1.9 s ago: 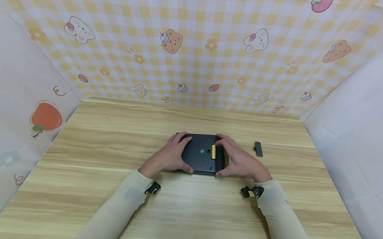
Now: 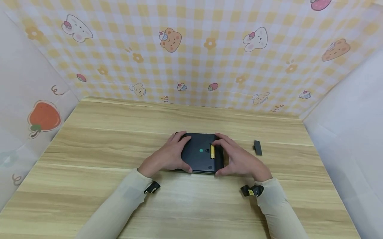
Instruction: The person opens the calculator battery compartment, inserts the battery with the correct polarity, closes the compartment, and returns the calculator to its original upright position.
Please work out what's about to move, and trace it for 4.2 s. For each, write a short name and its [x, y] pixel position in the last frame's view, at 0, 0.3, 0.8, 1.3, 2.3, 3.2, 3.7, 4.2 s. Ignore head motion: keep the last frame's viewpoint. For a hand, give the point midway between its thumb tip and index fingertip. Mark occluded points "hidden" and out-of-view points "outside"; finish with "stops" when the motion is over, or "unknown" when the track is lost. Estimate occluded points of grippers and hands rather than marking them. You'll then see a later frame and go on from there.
small black battery cover: [258, 148] [258, 148] [258, 148] [258, 148] [257, 147] [257, 147] [252, 147] [244, 146]
right hand: [212, 160] [214, 156] [237, 146] [253, 146] [256, 149] [254, 148] [248, 147] [241, 148]

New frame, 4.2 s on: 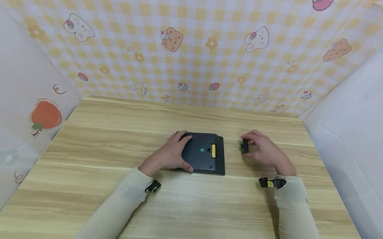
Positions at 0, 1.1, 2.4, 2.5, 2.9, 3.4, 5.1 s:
small black battery cover: [245, 146] [226, 148] [216, 149] [216, 149] [215, 150] [213, 151] hidden
right hand: [242, 147] [224, 149] [212, 151] stops

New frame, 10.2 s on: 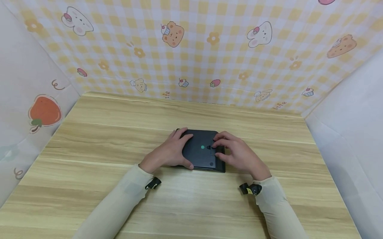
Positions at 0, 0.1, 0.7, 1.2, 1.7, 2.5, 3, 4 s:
small black battery cover: [214, 150] [214, 150] [213, 149] [213, 149] [213, 149] [213, 148] [213, 147] [217, 140]
right hand: [212, 153] [212, 153] [215, 150] [216, 152] [216, 156] [216, 153] [218, 145] [229, 137]

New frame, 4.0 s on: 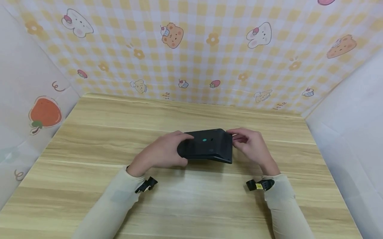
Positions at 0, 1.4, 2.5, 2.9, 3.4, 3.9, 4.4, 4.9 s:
black desktop calculator: [205, 145] [209, 134] [209, 132] [209, 131] [207, 131] stops
left hand: [188, 150] [191, 137] [188, 135] [187, 133] [187, 126] [185, 131] [184, 135] [183, 136]
right hand: [229, 137] [238, 135] [229, 130] [225, 131] stops

